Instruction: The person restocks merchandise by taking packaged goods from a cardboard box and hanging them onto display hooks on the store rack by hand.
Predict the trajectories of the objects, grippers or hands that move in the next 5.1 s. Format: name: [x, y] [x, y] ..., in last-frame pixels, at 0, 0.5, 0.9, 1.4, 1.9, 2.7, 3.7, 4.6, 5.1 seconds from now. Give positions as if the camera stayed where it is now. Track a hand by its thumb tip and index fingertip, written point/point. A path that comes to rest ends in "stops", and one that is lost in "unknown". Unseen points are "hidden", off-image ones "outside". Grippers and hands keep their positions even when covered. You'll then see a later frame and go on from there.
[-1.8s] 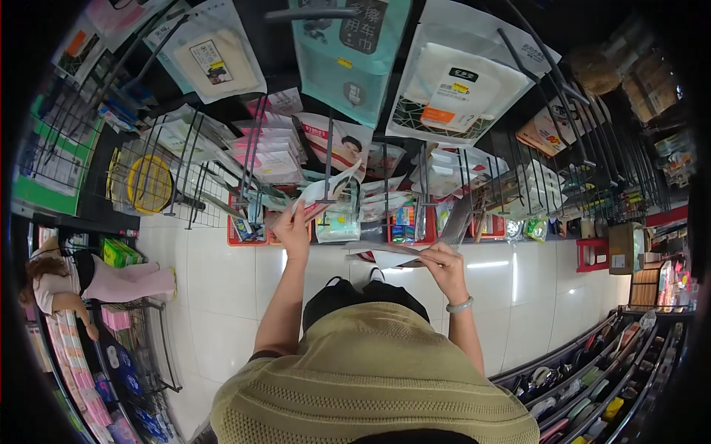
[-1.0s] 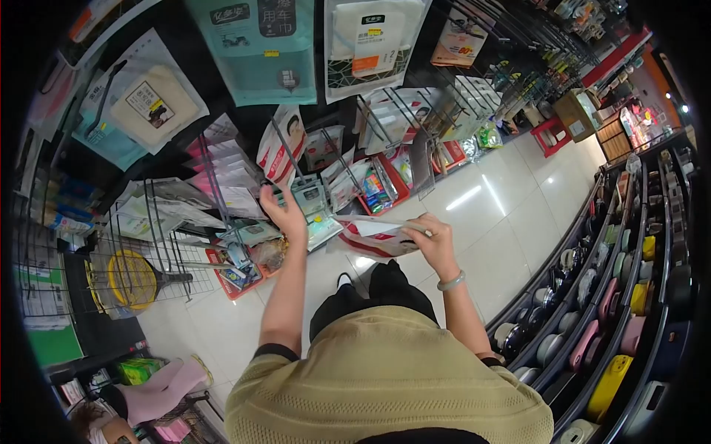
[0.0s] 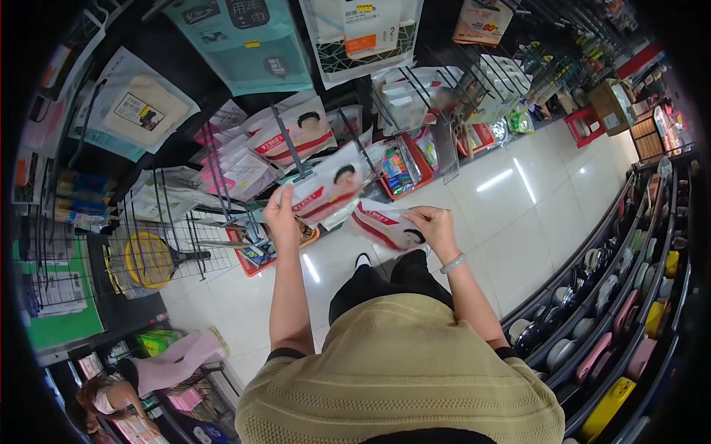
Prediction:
white and red packet with a woman's portrait: [329, 184] [308, 169] [287, 141] [287, 141] [287, 141] hidden hidden hidden hidden
white and red packet with a woman's portrait: [387, 225] [374, 228] [353, 229] [327, 201] [316, 185] [305, 135] hidden hidden hidden
left hand: [288, 188]/[291, 184] [273, 176]/[275, 170] [262, 167]/[245, 163] [302, 201]/[300, 196] [282, 186]/[287, 183] [276, 164]/[266, 161] [477, 179]/[477, 167] [566, 146]/[563, 143] [571, 129]/[568, 126]
right hand: [408, 216]/[410, 211] [396, 227]/[396, 222] [375, 221]/[375, 217] [344, 196]/[345, 168] [397, 219]/[401, 198] [433, 225]/[437, 210] [557, 225]/[555, 220] [611, 196]/[610, 198] [630, 145]/[629, 144]

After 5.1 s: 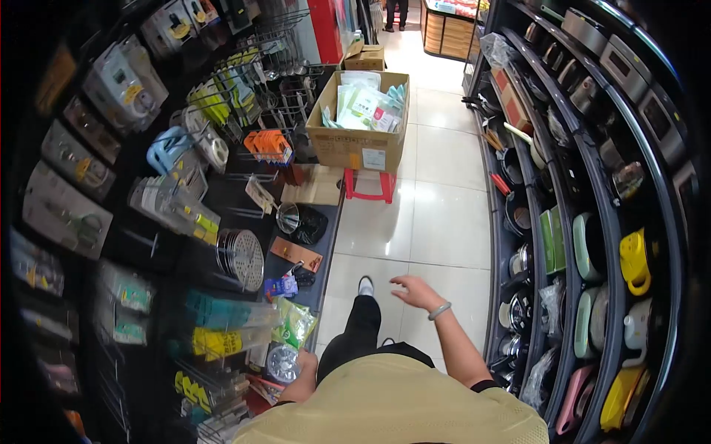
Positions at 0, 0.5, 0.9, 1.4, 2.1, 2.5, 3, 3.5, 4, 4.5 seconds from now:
pink and purple glove packet: hidden hidden hidden hidden hidden hidden [328, 77] [299, 134] [271, 278] [265, 377]
pink and purple glove packet: hidden hidden hidden hidden hidden hidden [333, 79] [306, 135] [277, 266] [272, 358]
bunch of pink and purple glove packets: [386, 118] [386, 118] [386, 118] [381, 118] [382, 119] [380, 114] [347, 91] [325, 142] [293, 241] [277, 332]
left hand: [310, 354]/[306, 350] [323, 235]/[321, 232] [322, 223]/[321, 224] [317, 227]/[318, 227] [332, 185]/[331, 188] [335, 164]/[333, 166] [345, 94]/[307, 103] [334, 152]/[306, 162] [331, 266]/[317, 287] [325, 369]/[311, 400]
right hand: [392, 293]/[392, 283] [396, 161]/[397, 156] [388, 112]/[393, 107] [382, 112]/[392, 103] [377, 121]/[383, 116] [388, 106]/[386, 105] [366, 75]/[358, 74] [336, 108]/[321, 112] [324, 198]/[292, 219] [284, 323]/[275, 335]

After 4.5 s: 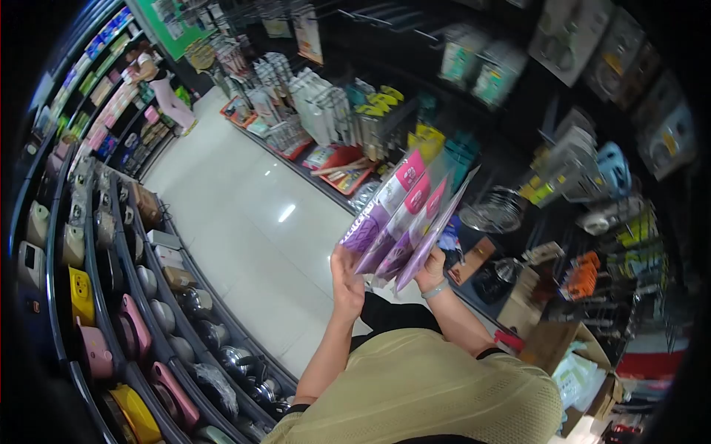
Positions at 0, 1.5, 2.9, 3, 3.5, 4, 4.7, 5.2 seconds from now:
pink and purple glove packet: [383, 202] [214, 114] [198, 79] [197, 79] [204, 68] [207, 65] [215, 55] [215, 55]
pink and purple glove packet: [400, 220] [226, 120] [208, 81] [215, 78] [210, 68] [213, 63] [207, 76] [192, 74]
bunch of pink and purple glove packets: [422, 233] [245, 120] [220, 83] [221, 81] [212, 70] [216, 67] [204, 81] [194, 86]
left hand: [370, 276]/[341, 237] [191, 125]/[193, 123] [192, 73]/[193, 74] [191, 73]/[192, 74] [199, 60]/[200, 62] [201, 58]/[203, 59] [206, 62]/[208, 63] [195, 65]/[197, 65]
right hand: [428, 246]/[419, 228] [236, 111]/[235, 110] [215, 81]/[221, 76] [218, 79]/[224, 73] [207, 69]/[218, 62] [212, 64]/[221, 58] [199, 80]/[208, 77] [187, 86]/[196, 83]

